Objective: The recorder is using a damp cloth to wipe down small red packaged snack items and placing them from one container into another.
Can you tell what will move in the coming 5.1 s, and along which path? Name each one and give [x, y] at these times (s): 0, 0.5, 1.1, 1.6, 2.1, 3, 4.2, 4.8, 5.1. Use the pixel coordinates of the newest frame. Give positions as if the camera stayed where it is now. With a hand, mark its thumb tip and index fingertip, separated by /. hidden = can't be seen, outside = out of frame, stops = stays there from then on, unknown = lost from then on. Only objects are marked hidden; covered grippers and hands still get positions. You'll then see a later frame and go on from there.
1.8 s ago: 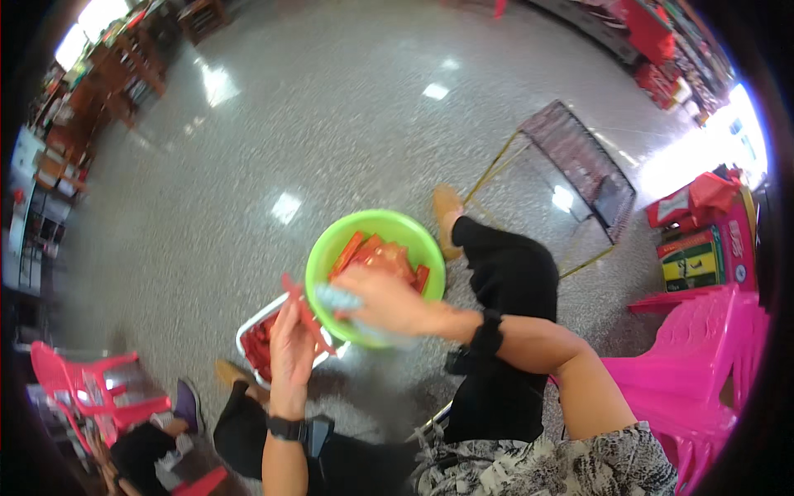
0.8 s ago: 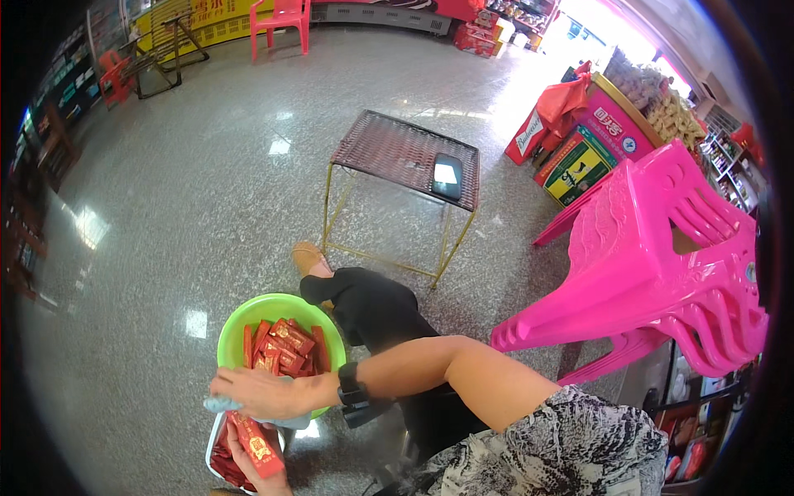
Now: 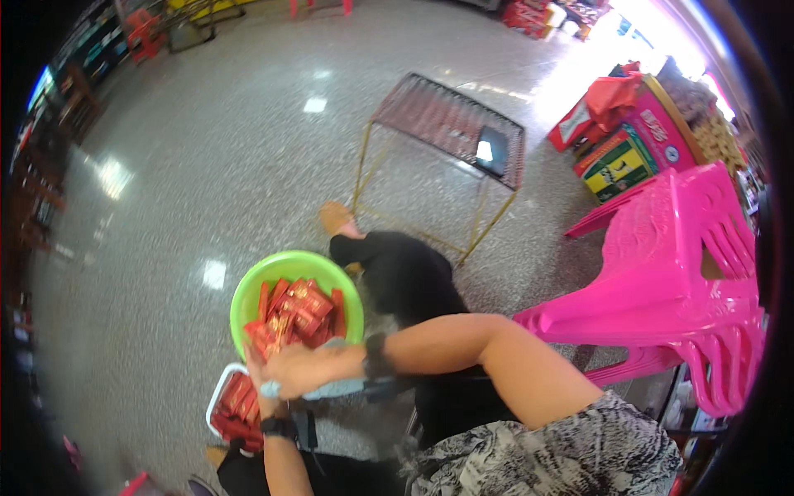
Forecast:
light blue cloth: [304, 388] [244, 354] [279, 401] [335, 475] [429, 456] [421, 461] [421, 425] [416, 424] [414, 424]
left hand: [247, 348]/[264, 330] [221, 367]/[253, 337] [232, 387]/[259, 361] [330, 437]/[353, 459] [514, 448]/[508, 447] [479, 461]/[475, 451] [512, 450]/[508, 425] [511, 453]/[498, 425] [506, 461]/[501, 426]
right hand: [284, 389]/[277, 378] [248, 364]/[240, 340] [459, 417]/[429, 407] [567, 359]/[566, 371] [525, 426]/[515, 430] [524, 413]/[509, 421] [523, 416]/[506, 428] [523, 425]/[507, 438] [524, 425]/[509, 437]

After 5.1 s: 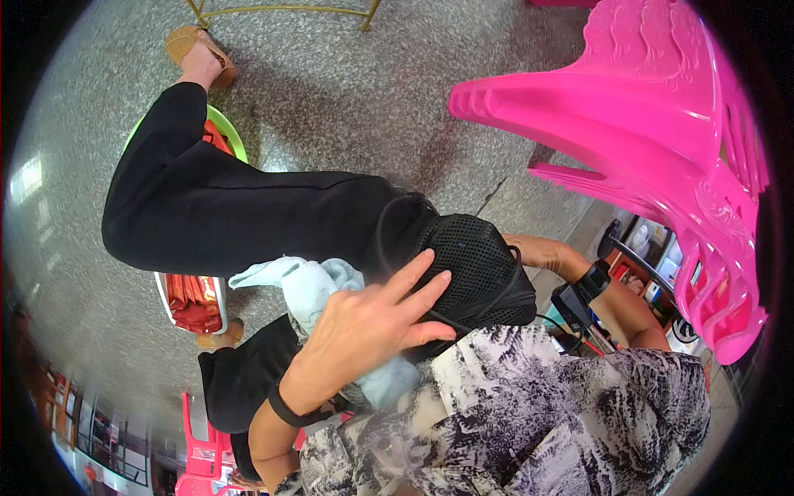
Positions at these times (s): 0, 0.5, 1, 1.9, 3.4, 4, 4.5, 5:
light blue cloth: [318, 293] [326, 293] [326, 293] [327, 290] [305, 384] [344, 389] [325, 419] [182, 314]
left hand: [447, 336]/[438, 279] [458, 331]/[455, 278] [463, 324]/[438, 270] [468, 313]/[443, 258] [390, 373]/[378, 367] [381, 364]/[368, 361] [284, 390]/[288, 387] [130, 340]/[138, 324]
right hand: [477, 247]/[463, 258] [485, 248]/[473, 252] [480, 228]/[482, 230] [484, 252]/[484, 234] [497, 220]/[475, 204] [476, 173]/[459, 169] [491, 169]/[473, 164] [233, 377]/[166, 308]

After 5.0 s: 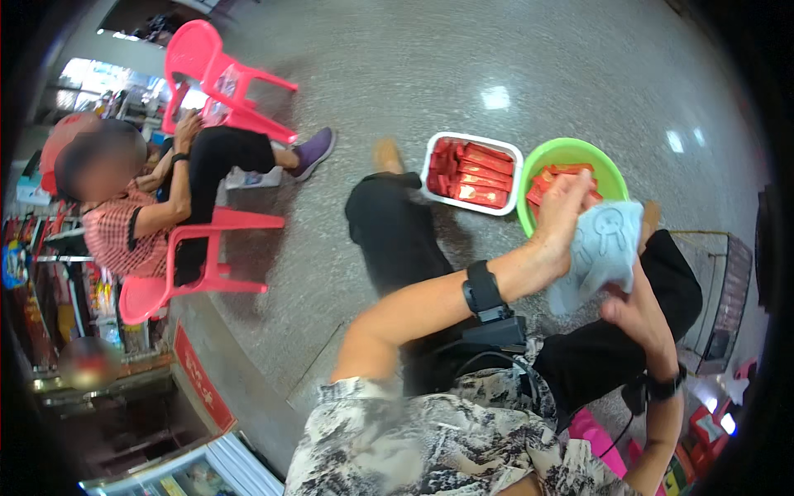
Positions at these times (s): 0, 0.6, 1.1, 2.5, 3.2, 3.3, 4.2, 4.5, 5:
light blue cloth: [600, 250] [594, 187] [574, 206] [561, 185] [564, 199] [564, 202] [559, 190] [575, 179] [538, 209]
red snack packet: hidden hidden hidden [531, 168] [532, 152] [531, 150] [543, 219] [547, 200] [538, 176]
left hand: [580, 168]/[586, 185] [460, 169]/[453, 164] [433, 169]/[424, 164] [501, 154]/[523, 156] [524, 155]/[530, 152] [521, 152]/[526, 150] [548, 202]/[552, 191] [542, 200]/[542, 198] [523, 174]/[537, 186]
right hand: [598, 304]/[602, 234] [595, 186]/[594, 168] [577, 213]/[586, 194] [562, 168]/[555, 160] [558, 179]/[554, 165] [556, 183]/[552, 167] [553, 187]/[549, 172] [565, 173]/[568, 158] [529, 224]/[528, 203]

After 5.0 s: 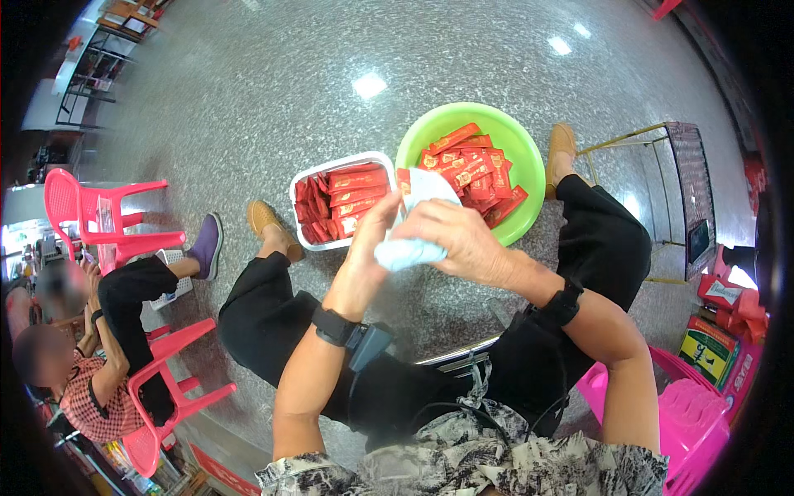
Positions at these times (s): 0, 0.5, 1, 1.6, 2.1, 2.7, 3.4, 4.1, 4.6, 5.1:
light blue cloth: [418, 229] [411, 220] [458, 210] [448, 283] [479, 283] [495, 272] [483, 261] [484, 257] [420, 201] [415, 202]
red snack packet: [404, 188] [387, 205] [439, 251] [426, 210] [452, 173] [452, 173] [452, 173] [452, 173] hidden hidden
red snack packet: hidden hidden hidden hidden hidden hidden hidden hidden [370, 215] [431, 245]
left hand: [393, 187]/[416, 190] [369, 184]/[396, 174] [435, 204]/[446, 192] [423, 193]/[424, 188] [412, 179]/[402, 169] [325, 230]/[313, 216] [325, 230]/[315, 232] [311, 221]/[305, 227] [324, 186]/[337, 184] [386, 170]/[404, 169]
right hand: [415, 251]/[401, 231] [417, 240]/[407, 206] [446, 176]/[451, 158] [437, 272]/[436, 251] [470, 287]/[464, 282] [484, 276]/[479, 260] [474, 263]/[472, 245] [475, 258]/[475, 242] [425, 217]/[418, 178] [429, 224]/[415, 198]

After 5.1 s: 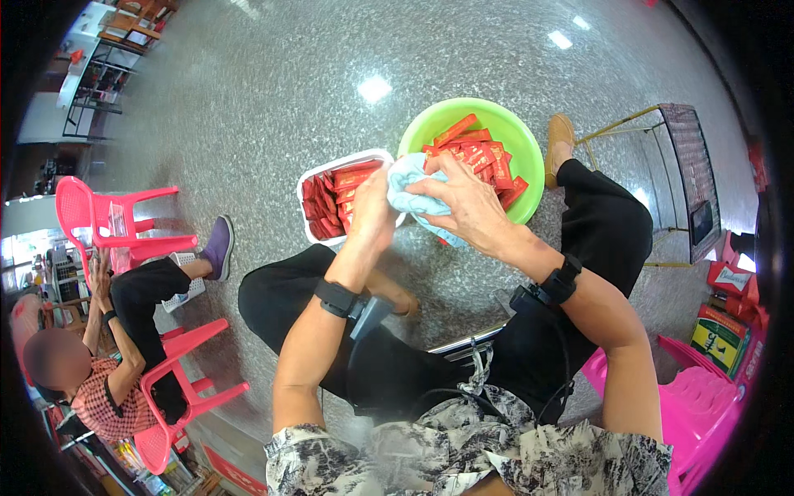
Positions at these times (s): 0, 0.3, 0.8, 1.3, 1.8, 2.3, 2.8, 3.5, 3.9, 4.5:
light blue cloth: [417, 192] [419, 208] [470, 166] [427, 173] [461, 185] [475, 159] [433, 180] [483, 271] [489, 256] [502, 246]
red snack packet: [434, 233] [383, 181] [380, 185] [447, 224] [456, 225] [433, 187] [421, 198] [439, 206] [493, 192] [493, 192]
left hand: [389, 163]/[407, 162] [355, 154]/[377, 155] [341, 141]/[358, 144] [393, 145]/[431, 150] [462, 198]/[457, 170] [419, 156]/[421, 139] [395, 143]/[435, 143] [451, 182]/[432, 170] [452, 177]/[441, 150] [358, 201]/[353, 181]
right hand: [431, 213]/[417, 188] [441, 234]/[421, 211] [477, 176]/[471, 153] [431, 196]/[429, 163] [448, 169]/[450, 155] [476, 133]/[464, 133] [425, 172]/[427, 151] [472, 274]/[470, 266] [482, 264]/[477, 260] [484, 266]/[479, 258]

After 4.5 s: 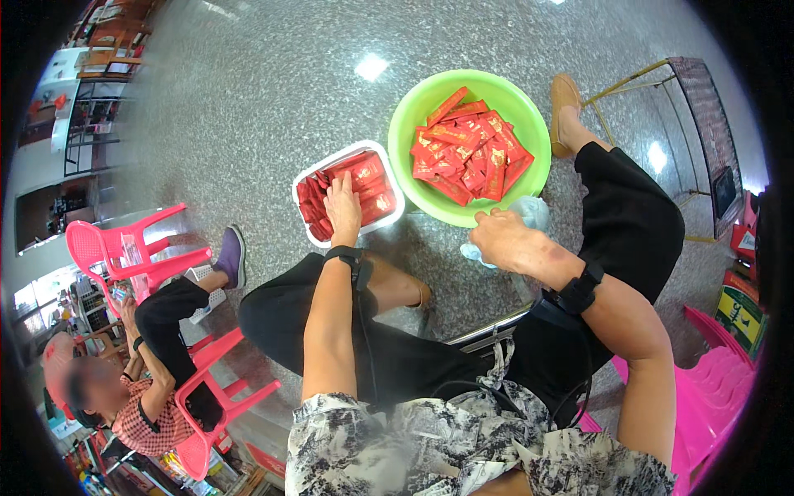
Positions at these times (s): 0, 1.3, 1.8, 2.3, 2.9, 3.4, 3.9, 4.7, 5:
light blue cloth: [509, 229] [458, 260] [462, 214] [457, 226] [437, 179] [463, 197] [451, 204] [483, 284] [482, 267]
red snack packet: hidden [434, 293] [410, 202] [396, 203] [425, 228] [436, 235] [420, 192] [439, 217] [466, 172]
left hand: [356, 194]/[348, 175] [443, 273]/[457, 261] [417, 214]/[419, 196] [387, 203]/[393, 193] [426, 210]/[422, 185] [439, 227]/[430, 196] [425, 200]/[423, 175] [430, 190]/[442, 198] [442, 156]/[444, 156]
right hand: [490, 253]/[485, 244] [467, 276]/[454, 244] [447, 218]/[451, 205] [445, 232]/[450, 220] [438, 200]/[428, 162] [447, 204]/[449, 182] [440, 167]/[429, 168] [483, 297]/[481, 277] [488, 281]/[484, 263]

